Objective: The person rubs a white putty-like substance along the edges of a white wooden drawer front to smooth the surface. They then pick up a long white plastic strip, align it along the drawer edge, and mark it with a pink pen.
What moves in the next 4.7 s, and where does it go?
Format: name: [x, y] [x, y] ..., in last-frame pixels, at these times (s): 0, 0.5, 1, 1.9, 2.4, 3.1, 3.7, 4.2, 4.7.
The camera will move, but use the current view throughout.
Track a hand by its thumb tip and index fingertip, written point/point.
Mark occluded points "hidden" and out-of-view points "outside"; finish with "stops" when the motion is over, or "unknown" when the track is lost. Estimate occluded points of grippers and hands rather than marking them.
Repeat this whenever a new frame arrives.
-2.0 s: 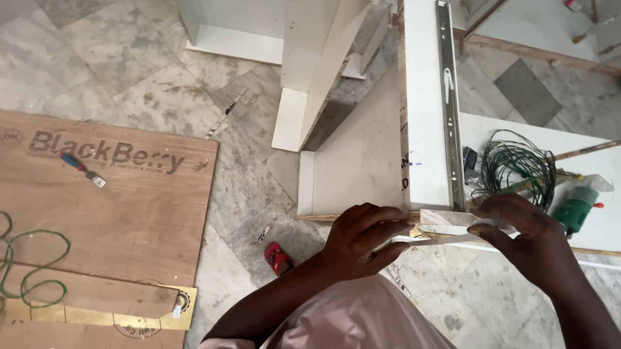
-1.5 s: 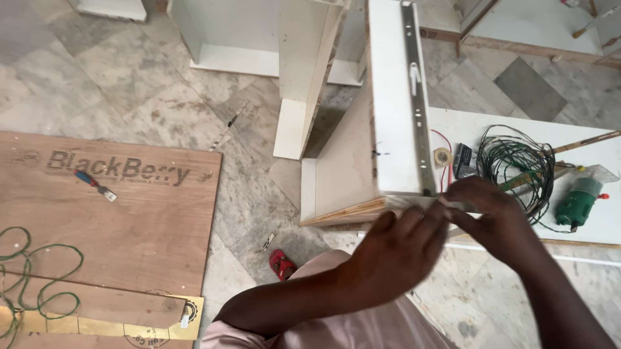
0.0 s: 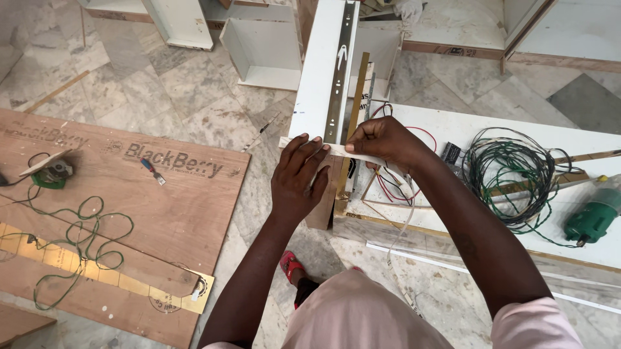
long white plastic edge strip: [340, 150] [342, 150] [359, 152] [359, 152] [351, 152] [353, 153] [358, 152] [362, 142] [367, 150]
pink pen: [428, 177] [428, 177] [428, 177] [428, 177] [428, 177] [428, 177] [434, 179] [404, 190] [362, 162]
white putty ball: hidden hidden hidden [472, 193] [469, 198] [465, 206] stops
white wooden drawer with metal slide: [322, 109] [324, 106] [330, 104] [330, 100] [327, 99] [329, 92] [334, 87] [325, 90] [326, 102]
left hand: [324, 167]/[326, 147] [323, 164]/[324, 144] [331, 173]/[323, 145] [329, 163]/[320, 142] [326, 165]/[318, 143] [330, 168]/[320, 146] [328, 168]/[340, 144] [328, 163]/[339, 136] [337, 167]/[347, 143]
right hand: [348, 147]/[350, 149] [353, 171]/[354, 165] [309, 206]/[314, 178] [435, 221]/[454, 210] [436, 218]/[451, 209] [417, 194]/[427, 193] [435, 191]/[439, 193] [400, 200]/[395, 200] [375, 168]/[363, 162]

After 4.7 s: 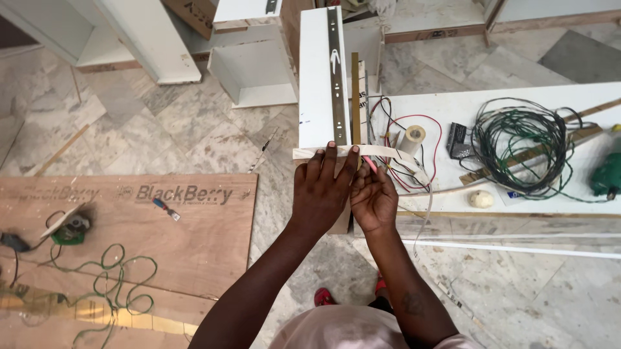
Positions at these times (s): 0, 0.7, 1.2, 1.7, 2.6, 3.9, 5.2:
long white plastic edge strip: [374, 150] [382, 153] [383, 154] [378, 146] [358, 133] [360, 135] [359, 146]
pink pen: [370, 163] [374, 168] [372, 169] [373, 174] [346, 152] [345, 153] [408, 216]
white wooden drawer with metal slide: [325, 109] [326, 111] [327, 111] [321, 105] [299, 94] [297, 98] [299, 116]
left hand: [345, 172]/[353, 146] [349, 178]/[357, 151] [350, 179]/[359, 151] [345, 173]/[353, 145] [330, 163]/[332, 133] [327, 164]/[332, 135] [326, 170]/[336, 143]
right hand: [383, 168]/[370, 163] [384, 173]/[373, 165] [381, 174]/[373, 165] [385, 175]/[371, 167] [356, 160]/[343, 151] [357, 160]/[343, 151] [394, 187]/[394, 182]

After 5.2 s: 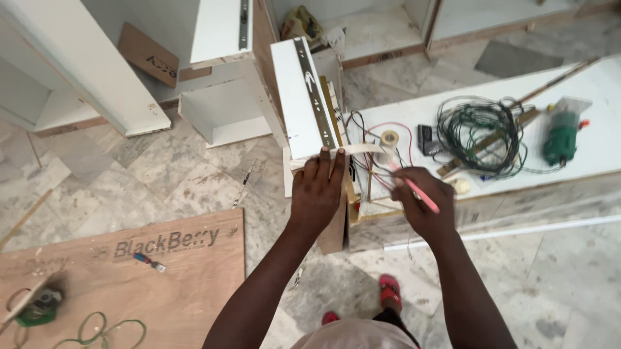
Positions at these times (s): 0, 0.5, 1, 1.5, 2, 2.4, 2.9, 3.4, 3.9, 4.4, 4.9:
long white plastic edge strip: [361, 148] [364, 151] [414, 124] [429, 124] [432, 152] [411, 180] [409, 186] [396, 213] [377, 209] [392, 188] [438, 155]
pink pen: [419, 193] [399, 153] [442, 142] [452, 153] [451, 179] [432, 197] [424, 219] [418, 238] [413, 238] [429, 217] [473, 184]
white wooden drawer with metal slide: [307, 126] [326, 130] [323, 141] [325, 139] [330, 135] [337, 136] stops
left hand: [332, 174]/[339, 148] [334, 172]/[335, 149] [317, 181]/[294, 158] [319, 181]/[287, 154] [314, 191]/[284, 162] [316, 219]/[300, 200] [380, 270]/[373, 243] [403, 276]/[387, 240] [394, 262]/[392, 253] [405, 241]/[404, 226] [448, 211]/[445, 201]
right hand: [397, 180]/[396, 175] [384, 158]/[385, 150] [420, 133]/[413, 138] [430, 144]/[422, 144] [428, 174]/[426, 167] [408, 202]/[411, 194] [408, 212]/[400, 210] [394, 232]/[404, 232] [387, 244]/[397, 232] [405, 226]/[412, 210] [448, 199]/[455, 186]

